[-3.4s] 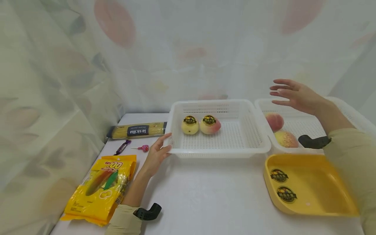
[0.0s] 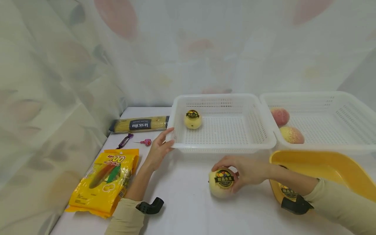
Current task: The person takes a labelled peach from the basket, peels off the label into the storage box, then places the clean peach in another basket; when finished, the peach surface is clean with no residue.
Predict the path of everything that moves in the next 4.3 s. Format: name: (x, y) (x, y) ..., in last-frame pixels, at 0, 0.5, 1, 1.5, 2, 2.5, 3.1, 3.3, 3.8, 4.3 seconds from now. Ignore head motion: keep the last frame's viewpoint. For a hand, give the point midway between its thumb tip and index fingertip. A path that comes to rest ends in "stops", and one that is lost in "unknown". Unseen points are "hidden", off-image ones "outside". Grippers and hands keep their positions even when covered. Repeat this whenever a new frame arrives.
black and gold fruit label: (224, 179) (226, 183) (227, 185) (226, 185) (227, 185) (227, 184) (227, 183) (231, 178) (282, 168) (310, 173)
left hand: (169, 134) (158, 125) (206, 160) (218, 181) (220, 184) stops
right hand: (217, 183) (218, 187) (218, 187) (219, 188) (233, 167) (230, 178) (226, 178) (232, 174) (283, 165) (308, 173)

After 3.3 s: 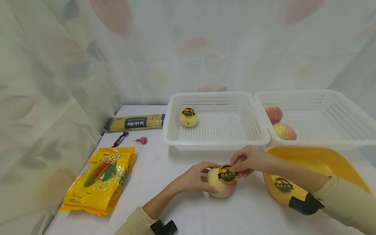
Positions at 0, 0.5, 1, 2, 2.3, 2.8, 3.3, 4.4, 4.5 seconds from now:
black and gold fruit label: (227, 174) (275, 163) (302, 168) (295, 166) stops
left hand: (216, 180) (215, 180) (215, 180) (215, 180) (215, 180) (215, 180) (216, 180) (158, 129) (161, 131)
right hand: (227, 170) (277, 161) (300, 168) (296, 164) (292, 157) (251, 162) (218, 176) stops

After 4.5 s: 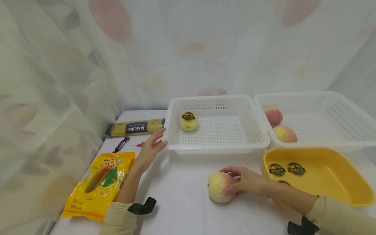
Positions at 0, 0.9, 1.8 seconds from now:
yellow-pink peach: (223, 187) (226, 178) (287, 98)
right hand: (217, 181) (224, 172) (287, 97)

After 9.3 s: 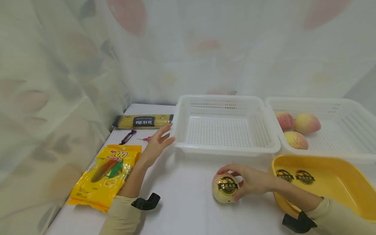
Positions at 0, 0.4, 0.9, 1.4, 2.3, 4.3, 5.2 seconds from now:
black and gold fruit label: (227, 185) (228, 185) (227, 184) (227, 183) (226, 182) (319, 195) (319, 195)
left hand: (169, 131) (195, 145) (223, 183) (223, 186) stops
right hand: (221, 187) (221, 186) (222, 185) (238, 174) (228, 181) (314, 180) (227, 173)

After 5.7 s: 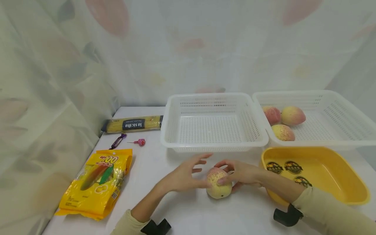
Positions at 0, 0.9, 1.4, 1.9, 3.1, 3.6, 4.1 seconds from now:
yellow-pink peach: (219, 183) (219, 184) (221, 178) (260, 130) (308, 134) (306, 134) (305, 134)
left hand: (207, 168) (165, 134) stops
right hand: (212, 175) (213, 176) (217, 170) (259, 125) (307, 128) unknown

